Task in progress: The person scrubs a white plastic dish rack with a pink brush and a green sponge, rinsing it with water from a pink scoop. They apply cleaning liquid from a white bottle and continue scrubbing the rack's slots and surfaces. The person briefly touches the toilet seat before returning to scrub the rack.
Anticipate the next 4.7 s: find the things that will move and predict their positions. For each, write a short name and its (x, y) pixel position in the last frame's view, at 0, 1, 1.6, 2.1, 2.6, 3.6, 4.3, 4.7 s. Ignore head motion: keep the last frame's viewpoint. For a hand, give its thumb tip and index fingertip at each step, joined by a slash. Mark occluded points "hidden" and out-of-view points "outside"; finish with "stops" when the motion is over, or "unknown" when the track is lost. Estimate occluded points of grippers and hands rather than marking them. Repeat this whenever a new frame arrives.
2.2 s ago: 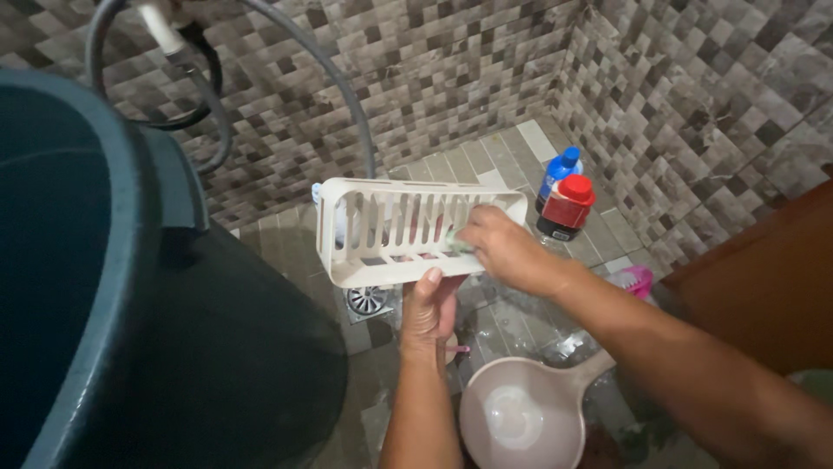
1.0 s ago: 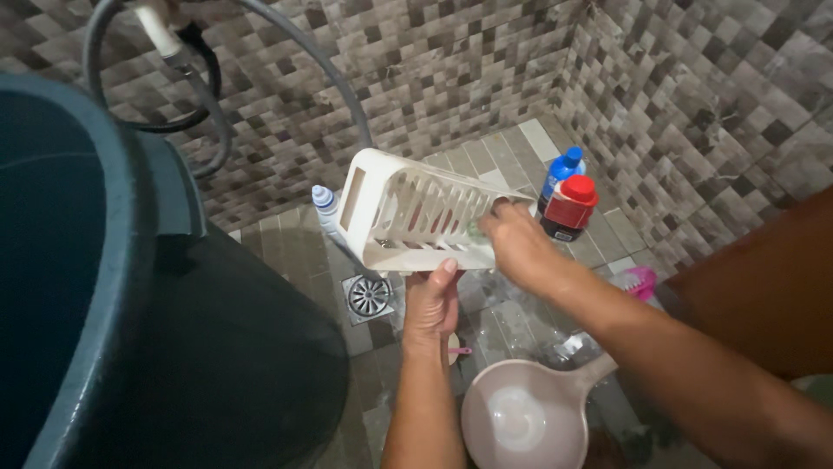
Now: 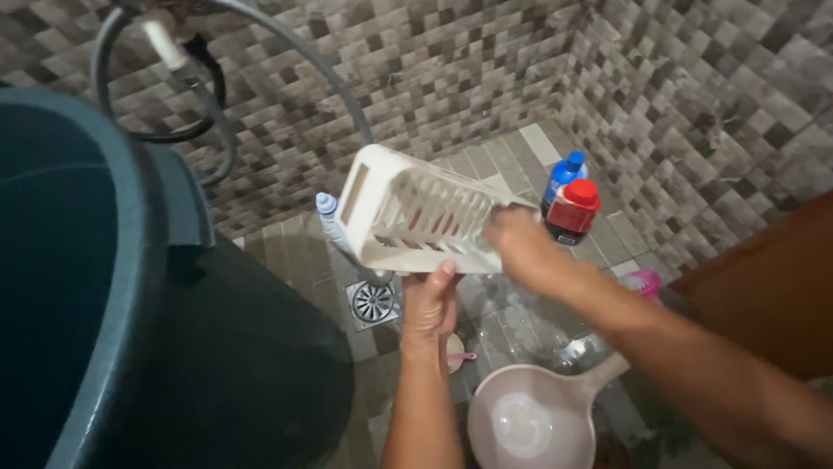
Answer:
white plastic slotted rack: (429, 215) (446, 203) (461, 198) (471, 189) (460, 179) (441, 207) (458, 140) (474, 147)
green sponge: (482, 241) (498, 235) (509, 224) (518, 223) (563, 217) (531, 230) (516, 235) (506, 238)
left hand: (454, 266)/(426, 227) (479, 257)/(446, 214) (493, 254)/(465, 211) (505, 253)/(469, 203) (483, 234)/(450, 190) (486, 271)/(474, 222) (494, 218)/(465, 197) (494, 215)/(467, 199)
right hand: (499, 250)/(485, 242) (509, 242)/(502, 238) (516, 234)/(514, 218) (523, 232)/(519, 217) (581, 231)/(574, 208) (548, 227)/(540, 216) (522, 276)/(496, 245) (523, 274)/(502, 250)

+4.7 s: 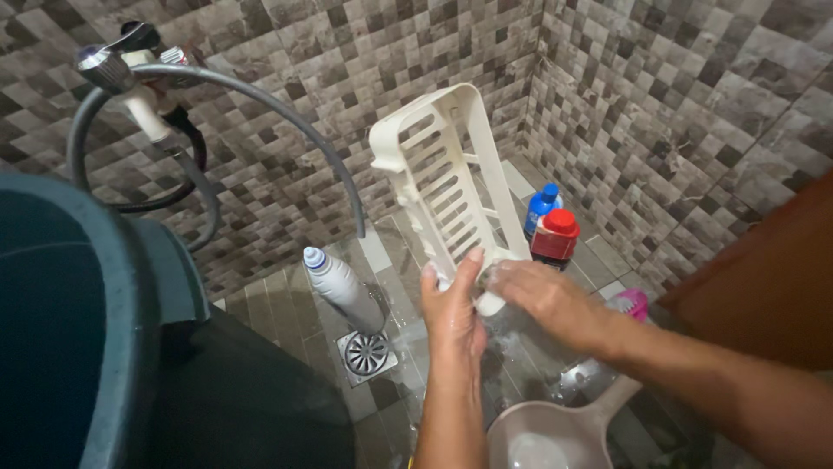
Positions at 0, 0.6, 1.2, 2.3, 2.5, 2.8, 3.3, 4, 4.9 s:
white plastic slotted rack: (449, 193) (481, 199) (533, 228) (569, 219) (564, 218) (558, 211) (542, 209) (562, 218) (527, 242)
green sponge: (489, 276) hidden hidden hidden hidden hidden (513, 262) hidden hidden
left hand: (476, 255)/(447, 242) (474, 270)/(435, 258) (489, 266)/(463, 251) (516, 280)/(489, 263) (520, 277)/(491, 261) (522, 276)/(486, 256) (496, 283)/(470, 259) (506, 278)/(478, 253) (491, 270)/(459, 250)
right hand: (510, 309)/(487, 288) (506, 322)/(484, 307) (539, 261)/(531, 258) (512, 295)/(503, 276) (507, 304)/(488, 291) (510, 291)/(501, 271) (517, 263)/(516, 248) (512, 300)/(493, 280) (573, 228)/(559, 215)

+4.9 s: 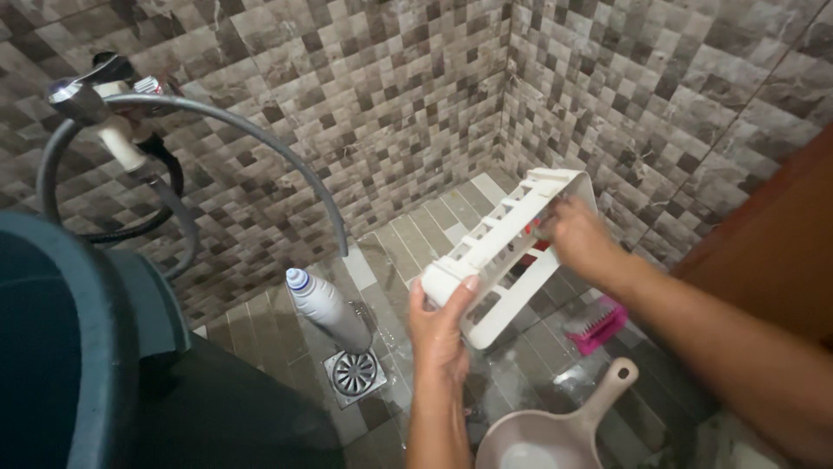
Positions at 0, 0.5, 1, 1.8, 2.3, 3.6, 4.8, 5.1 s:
white plastic slotted rack: (508, 254) (491, 256) (484, 249) (484, 259) (481, 255) (487, 330) stops
green sponge: hidden (501, 281) (480, 279) hidden hidden (552, 354) hidden hidden
left hand: (474, 283)/(443, 264) (437, 272)/(420, 258) (457, 333)/(460, 272) (495, 307)/(458, 259) (482, 302)/(439, 253) (464, 300)/(419, 302) (474, 316)/(421, 264) (473, 318)/(421, 264)
right hand: (552, 238)/(538, 225) (518, 307)/(492, 291) (497, 316)/(479, 292) (526, 271)/(514, 266) (531, 263)/(522, 257) (484, 300)/(480, 247) (480, 313)/(474, 252) (480, 314)/(472, 255)

